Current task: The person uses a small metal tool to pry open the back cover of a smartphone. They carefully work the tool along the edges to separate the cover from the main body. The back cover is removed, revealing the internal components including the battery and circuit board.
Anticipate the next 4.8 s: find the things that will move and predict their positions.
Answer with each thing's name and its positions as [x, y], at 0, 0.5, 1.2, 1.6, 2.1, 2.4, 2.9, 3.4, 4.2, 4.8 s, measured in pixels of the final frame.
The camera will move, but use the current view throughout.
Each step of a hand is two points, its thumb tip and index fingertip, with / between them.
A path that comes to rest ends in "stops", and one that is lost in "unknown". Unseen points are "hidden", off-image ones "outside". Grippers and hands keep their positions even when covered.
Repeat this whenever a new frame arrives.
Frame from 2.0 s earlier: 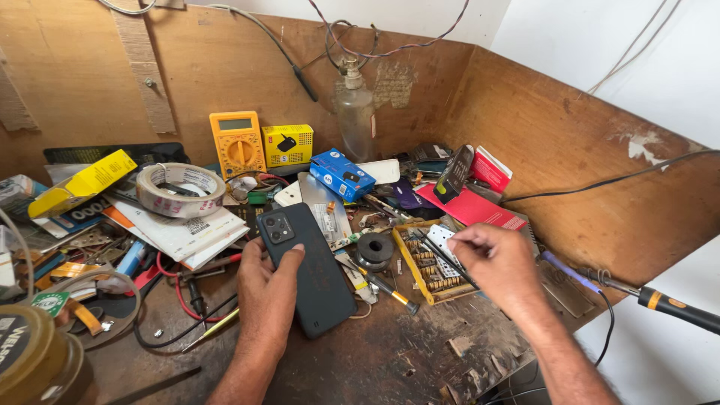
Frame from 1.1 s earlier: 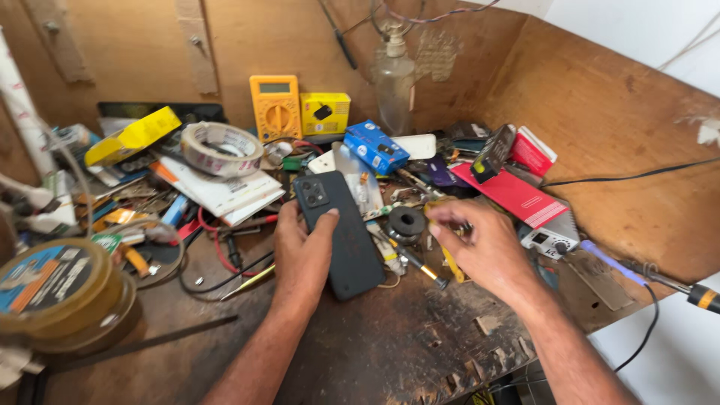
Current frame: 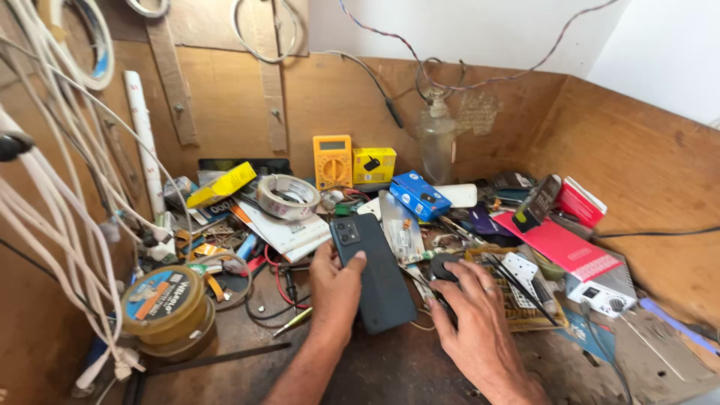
dark smartphone: [374, 273] [367, 280] [375, 280] [365, 268] [359, 272] [356, 272] stops
clear plastic packet: [405, 236] [405, 236] [405, 236] [405, 236] [405, 236] [405, 236] [399, 229] [412, 220] [412, 220] [403, 217]
left hand: [364, 254]/[357, 238] [358, 264]/[352, 245] [368, 271]/[363, 254] [347, 249]/[374, 240] [325, 242]/[367, 243] [322, 246]/[364, 242] [316, 244]/[353, 240] [315, 243]/[352, 240] [318, 248]/[354, 240] [320, 245]/[359, 240]
right hand: [434, 303]/[437, 285] [429, 305]/[435, 295] [424, 316]/[432, 299] [439, 290]/[444, 277] [438, 240]/[437, 236] [391, 252]/[428, 238] [395, 255]/[407, 237] [428, 231]/[437, 230] [424, 240]/[430, 243] [449, 240]/[449, 223]

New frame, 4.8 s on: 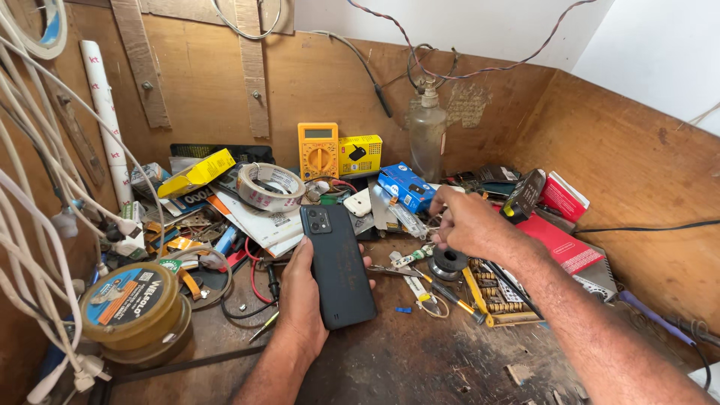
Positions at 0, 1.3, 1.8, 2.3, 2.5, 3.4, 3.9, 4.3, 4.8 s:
dark smartphone: [339, 266] [354, 255] [349, 255] [350, 237] [350, 225] [360, 251] [329, 226] [327, 230] [326, 231]
small thin metal pry tool: hidden [410, 237] [417, 238] hidden hidden hidden [382, 220] [377, 226] [382, 230]
left hand: [303, 239]/[346, 234] [338, 233]/[350, 229] [336, 235]/[344, 227] [330, 226]/[338, 216] [333, 226]/[347, 223] [351, 239]/[355, 225] [326, 217]/[318, 193] [318, 213]/[317, 195] [321, 216]/[312, 199]
right hand: [438, 234]/[437, 217] [412, 241]/[408, 236] [422, 241]/[420, 241] [415, 210]/[415, 218] [415, 191]/[422, 200] [426, 202]/[425, 208] [387, 224]/[384, 220] [384, 229]/[379, 229] [389, 235]/[385, 235]

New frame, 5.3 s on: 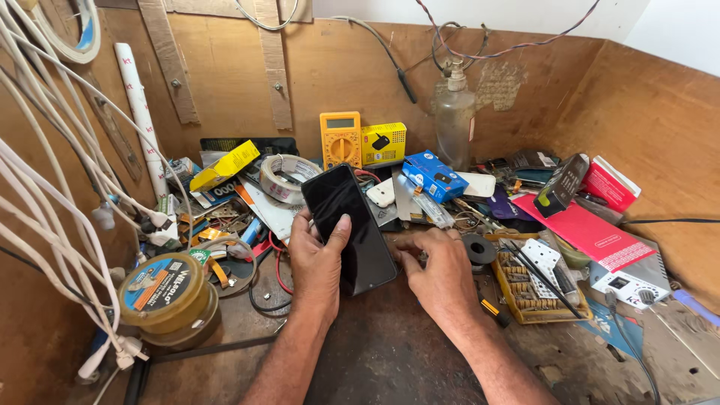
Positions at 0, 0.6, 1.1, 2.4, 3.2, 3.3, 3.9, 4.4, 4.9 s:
dark smartphone: [350, 230] [354, 233] [353, 234] [337, 232] [337, 228] [340, 227] [350, 220] [335, 225] [330, 223]
small thin metal pry tool: [397, 252] [394, 260] [391, 266] hidden [410, 235] [412, 245] [427, 230] [392, 262] [385, 260]
left hand: [346, 218]/[325, 199] [355, 222]/[334, 201] [355, 222]/[337, 202] [329, 221]/[322, 206] [317, 215]/[312, 199] [332, 221]/[322, 198] [346, 202]/[343, 199] [359, 206]/[323, 202] [358, 206]/[310, 202]
right hand: [400, 255]/[400, 245] [398, 269]/[398, 267] [395, 273]/[398, 275] [398, 282]/[405, 262] [412, 240]/[410, 245] [411, 251]/[407, 245] [421, 237]/[416, 232] [399, 269]/[395, 260] [390, 268]/[392, 263]

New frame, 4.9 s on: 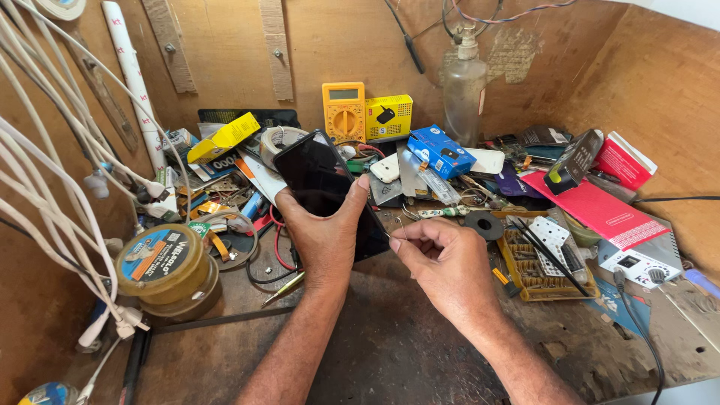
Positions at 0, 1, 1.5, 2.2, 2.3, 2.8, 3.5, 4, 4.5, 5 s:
dark smartphone: [333, 197] [327, 199] [317, 199] [320, 204] [325, 203] [338, 205] [343, 207] [344, 207] [342, 209] [360, 211]
small thin metal pry tool: [389, 236] [392, 234] [385, 228] [412, 225] [416, 225] [383, 240] hidden hidden [429, 235] [422, 223]
left hand: [362, 179]/[312, 176] [363, 180]/[284, 177] [351, 177]/[290, 193] [348, 181]/[293, 197] [353, 183]/[297, 194] [370, 193]/[315, 193] [372, 194]/[316, 194] [374, 196]/[320, 195] [372, 195]/[317, 195] [379, 189]/[363, 183]
right hand: [394, 244]/[396, 240] [391, 240]/[394, 240] [385, 234]/[389, 231] [399, 237]/[399, 233] [406, 233]/[410, 226] [386, 247]/[390, 248] [389, 240]/[388, 252] [397, 242]/[398, 254] [430, 242]/[432, 255] [426, 237]/[427, 224]

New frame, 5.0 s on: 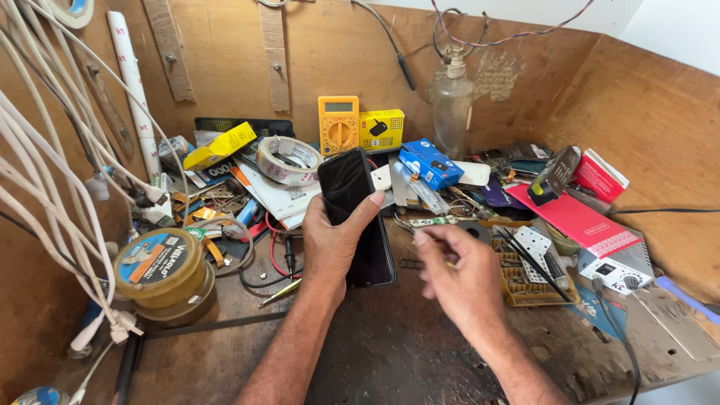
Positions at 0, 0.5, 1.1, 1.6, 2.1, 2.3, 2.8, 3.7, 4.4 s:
dark smartphone: [357, 218] [351, 219] [356, 228] [358, 230] [361, 235] [361, 235] [364, 239] [348, 217] [352, 226]
small thin metal pry tool: [415, 231] [382, 245] [380, 216] [384, 208] [389, 196] [389, 190] [393, 173] hidden hidden
left hand: [376, 197]/[359, 192] [363, 193]/[349, 194] [356, 189]/[350, 209] [359, 190]/[349, 213] [355, 189]/[351, 213] [357, 190]/[352, 211] [360, 192]/[352, 211] [324, 180]/[332, 200] [324, 196]/[332, 198]
right hand: [419, 244]/[420, 232] [387, 255]/[385, 237] [384, 223]/[382, 212] [387, 217]/[383, 204] [390, 202]/[387, 180] [388, 197]/[384, 174] [395, 180]/[380, 162] [451, 193]/[444, 189] [442, 240]/[443, 235]

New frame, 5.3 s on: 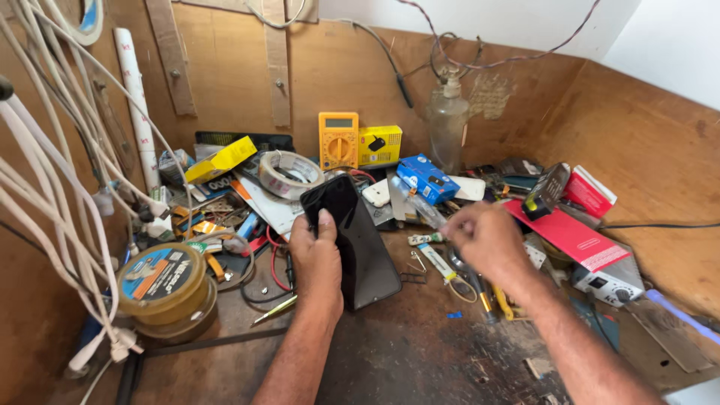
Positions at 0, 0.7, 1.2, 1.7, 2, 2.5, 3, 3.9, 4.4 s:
dark smartphone: [352, 243] [351, 243] [352, 244] [351, 243] [351, 242] [350, 240] [351, 247] [347, 256] [341, 254]
black and yellow screwdriver: [477, 289] [446, 290] [445, 286] [445, 286] [445, 286] hidden hidden hidden hidden
white glue tube: [439, 263] [439, 263] [435, 244] [465, 206] [466, 225] [461, 262] [430, 234] [364, 209] hidden
left hand: [321, 210]/[328, 208] [322, 211]/[330, 212] [323, 212]/[329, 210] [325, 210]/[331, 209] [325, 209]/[331, 211] [324, 209]/[328, 207] [325, 212]/[310, 183] [325, 199]/[308, 195] [294, 208]/[299, 209]
right hand: [446, 234]/[445, 231] [438, 260]/[448, 256] [436, 252]/[447, 248] [467, 205]/[463, 197] [486, 221]/[458, 215] [434, 284]/[461, 284] [425, 234]/[420, 246] [363, 223]/[366, 199] [363, 226]/[361, 207]

